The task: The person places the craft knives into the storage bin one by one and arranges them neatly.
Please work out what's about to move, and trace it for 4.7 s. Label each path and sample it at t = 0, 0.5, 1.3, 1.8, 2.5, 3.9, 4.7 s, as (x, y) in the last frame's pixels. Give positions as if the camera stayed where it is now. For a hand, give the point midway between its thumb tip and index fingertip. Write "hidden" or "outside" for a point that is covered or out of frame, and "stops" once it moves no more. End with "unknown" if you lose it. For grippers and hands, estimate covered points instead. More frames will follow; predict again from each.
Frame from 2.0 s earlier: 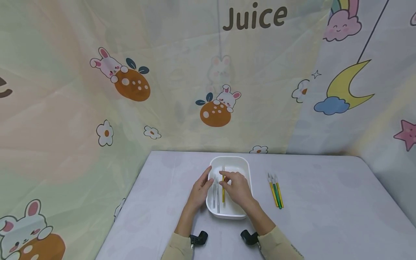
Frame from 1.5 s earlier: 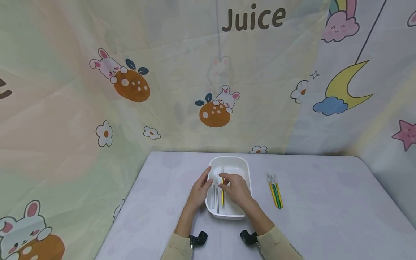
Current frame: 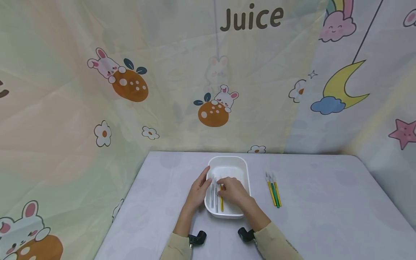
right hand: (218, 190) (217, 191) (219, 182) (222, 179) (237, 167) (258, 164) (261, 166)

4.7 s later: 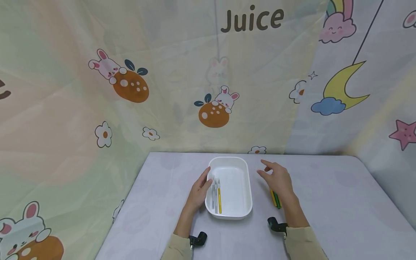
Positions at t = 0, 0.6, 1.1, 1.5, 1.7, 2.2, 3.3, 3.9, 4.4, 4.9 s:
gold craft knife: (271, 191) (271, 191) (271, 191) (271, 191) (271, 191) (269, 191) (265, 192) (265, 191) (261, 185) (257, 181)
right hand: (262, 166) (264, 169) (265, 173) (266, 175) (264, 176) (263, 180) (264, 183) (263, 180) (260, 171) (256, 168)

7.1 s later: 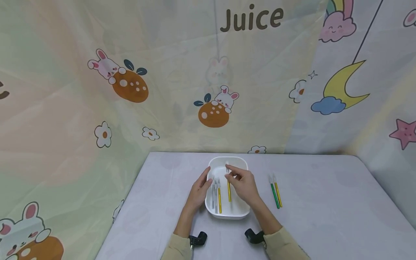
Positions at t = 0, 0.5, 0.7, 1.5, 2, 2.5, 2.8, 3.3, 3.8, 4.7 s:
gold craft knife: (229, 183) (226, 186) (226, 186) (225, 192) (226, 194) (225, 196) (226, 197) (225, 197) stops
right hand: (227, 171) (224, 173) (224, 175) (222, 181) (222, 185) (222, 188) (223, 190) (222, 190) (223, 188) (234, 171)

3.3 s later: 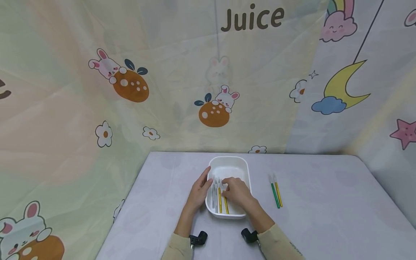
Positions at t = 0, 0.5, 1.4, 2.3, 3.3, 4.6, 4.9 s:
right hand: (223, 190) (223, 188) (235, 170) (255, 164) (266, 164) (270, 171) (270, 173)

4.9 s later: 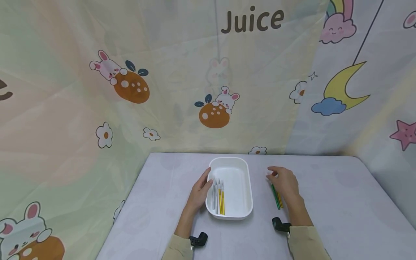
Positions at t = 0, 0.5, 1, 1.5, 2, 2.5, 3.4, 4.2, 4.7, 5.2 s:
green craft knife: (275, 192) (275, 192) (274, 194) (267, 195) (269, 196) (269, 195) (261, 187) (252, 183) stops
right hand: (270, 174) (269, 178) (269, 181) (266, 184) (267, 185) (267, 184) (260, 170) (251, 168) (251, 166) (251, 164)

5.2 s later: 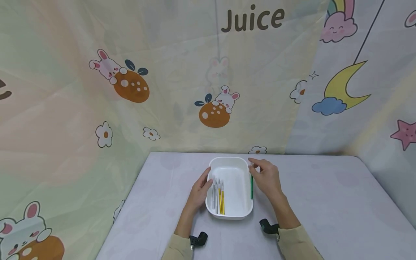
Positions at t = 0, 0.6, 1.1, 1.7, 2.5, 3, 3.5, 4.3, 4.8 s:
green craft knife: (252, 180) (243, 183) (238, 185) (232, 189) (227, 192) (228, 194) stops
right hand: (251, 164) (242, 166) (236, 169) (230, 172) (226, 175) (225, 179) (225, 183) stops

